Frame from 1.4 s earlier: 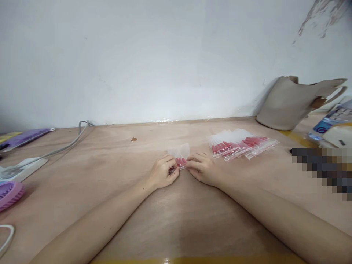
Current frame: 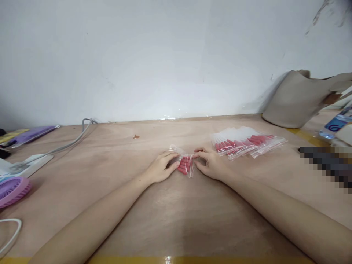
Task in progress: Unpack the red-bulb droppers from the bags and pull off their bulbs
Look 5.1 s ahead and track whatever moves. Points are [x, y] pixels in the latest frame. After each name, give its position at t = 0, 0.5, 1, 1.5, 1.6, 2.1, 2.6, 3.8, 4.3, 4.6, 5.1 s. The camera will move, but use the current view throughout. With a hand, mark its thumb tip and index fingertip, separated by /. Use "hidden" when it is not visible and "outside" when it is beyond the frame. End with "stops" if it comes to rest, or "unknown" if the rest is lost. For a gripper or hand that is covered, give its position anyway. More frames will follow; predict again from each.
clear zip bag: [181, 162] [182, 163] [181, 162] [180, 163] [180, 163] [180, 163] [180, 161] [157, 151] [156, 147] stops
bunch of three red-bulb droppers: hidden hidden hidden hidden hidden hidden [190, 160] hidden [182, 149] stops
left hand: [179, 163]/[182, 156] [176, 170]/[177, 158] [176, 169]/[176, 156] [176, 168]/[176, 157] [176, 168]/[177, 157] [176, 167]/[178, 159] [175, 165]/[176, 158] [158, 155]/[148, 156] [168, 158]/[170, 148] [169, 157]/[168, 149] [166, 157]/[165, 151]
right hand: [197, 162]/[192, 160] [193, 162]/[186, 152] [193, 160]/[188, 157] [187, 167]/[186, 160] [187, 167]/[185, 161] [193, 167]/[185, 161] [196, 168]/[188, 158] [184, 152]/[180, 152] [180, 155]/[179, 151] [185, 146]/[182, 146] [185, 150]/[184, 151]

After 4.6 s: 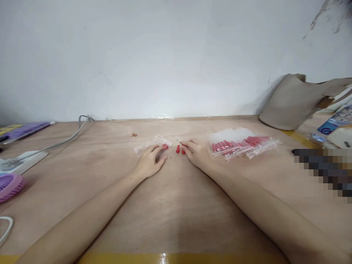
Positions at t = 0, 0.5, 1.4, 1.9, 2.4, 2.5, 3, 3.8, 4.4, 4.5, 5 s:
clear zip bag: [154, 146] [152, 148] [159, 162] [158, 163] [158, 168] [159, 168] [152, 159] [145, 158] [133, 160] stops
pair of red-bulb droppers: [163, 147] [161, 151] [163, 169] [166, 168] [169, 168] [170, 168] [187, 144] [193, 147] [190, 146] stops
left hand: [167, 157]/[166, 148] [164, 156]/[163, 150] [160, 171]/[163, 166] [161, 170]/[164, 165] [160, 175]/[164, 166] [160, 175]/[165, 165] [157, 170]/[155, 156] [151, 154]/[150, 150] [184, 158]/[182, 144] [188, 157]/[185, 143] [185, 152]/[185, 145]
right hand: [183, 146]/[180, 146] [183, 150]/[182, 150] [174, 167]/[170, 167] [166, 177]/[166, 169] [173, 171]/[169, 169] [172, 171]/[169, 170] [193, 139]/[193, 136] [194, 150]/[189, 148] [189, 148]/[185, 145] [187, 150]/[183, 144] [187, 151]/[186, 144]

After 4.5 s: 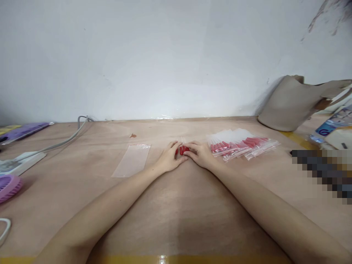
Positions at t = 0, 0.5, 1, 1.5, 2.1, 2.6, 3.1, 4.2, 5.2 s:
clear zip bag: [218, 143] [218, 143] [218, 143] [218, 143] [216, 146] [211, 150] [193, 172] [191, 172] [190, 169]
left hand: [187, 158]/[184, 144] [184, 153]/[184, 145] [186, 156]/[185, 147] [187, 153]/[186, 148] [184, 155]/[182, 144] [170, 166]/[173, 159] [178, 169]/[177, 159] [175, 171]/[175, 157] [167, 166]/[168, 163]
right hand: [186, 151]/[182, 145] [186, 152]/[185, 145] [191, 146]/[189, 145] [190, 150]/[188, 149] [226, 156]/[222, 152] [211, 162]/[213, 160] [184, 165]/[181, 165] [180, 166]/[170, 168] [184, 166]/[181, 169]

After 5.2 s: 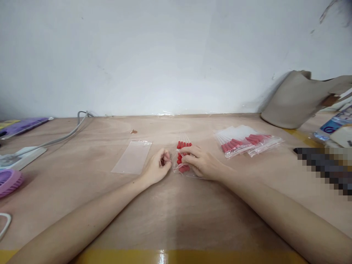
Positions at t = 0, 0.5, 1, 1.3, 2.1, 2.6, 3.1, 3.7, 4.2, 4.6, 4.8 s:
bunch of three red-bulb droppers: hidden hidden hidden hidden [178, 159] [151, 132] [177, 142] [174, 143] stops
left hand: [169, 162]/[169, 160] [172, 163]/[178, 163] [182, 170]/[181, 163] [182, 171]/[182, 162] [175, 163]/[177, 157] [148, 137]/[147, 134] [175, 148]/[176, 145] [171, 148]/[173, 145] [169, 148]/[173, 146] [169, 150]/[171, 144] [168, 149]/[170, 144]
right hand: [186, 163]/[182, 165] [195, 168]/[194, 161] [195, 166]/[194, 161] [195, 165]/[194, 160] [195, 164]/[195, 159] [196, 166]/[193, 162] [198, 169]/[192, 165] stops

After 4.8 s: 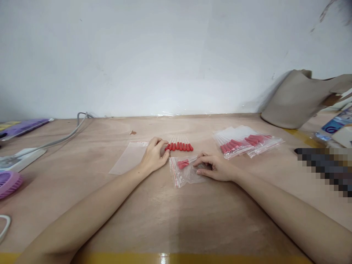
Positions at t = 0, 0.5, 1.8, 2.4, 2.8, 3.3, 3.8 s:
pair of red-bulb droppers: [186, 163] [185, 164] [163, 155] [159, 140] [166, 146] stops
left hand: [167, 150]/[169, 145] [179, 170]/[183, 163] [155, 157]/[162, 153] [155, 146]/[160, 143] [163, 150]/[169, 143] [163, 154]/[168, 147] [177, 187]/[186, 174]
right hand: [198, 173]/[193, 167] [197, 172]/[191, 161] [197, 173]/[191, 162] [197, 173]/[192, 163] [197, 173]/[192, 163] [199, 172]/[192, 164] [195, 181]/[186, 161]

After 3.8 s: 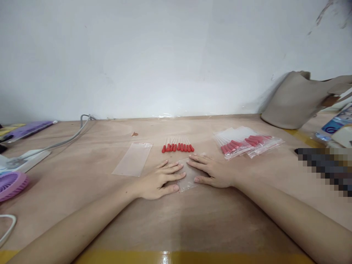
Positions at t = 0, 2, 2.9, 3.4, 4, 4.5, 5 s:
clear zip bag: [188, 175] hidden [126, 152] stops
clear zip bag: [229, 143] [186, 177] [183, 177] [178, 179] [176, 179] [175, 179] [171, 176]
right hand: [196, 181]/[187, 162] [189, 171]/[186, 167] [193, 165]/[188, 169] [192, 173]/[188, 163] [191, 171]/[193, 171] [194, 171]/[192, 176] [196, 178]/[194, 179]

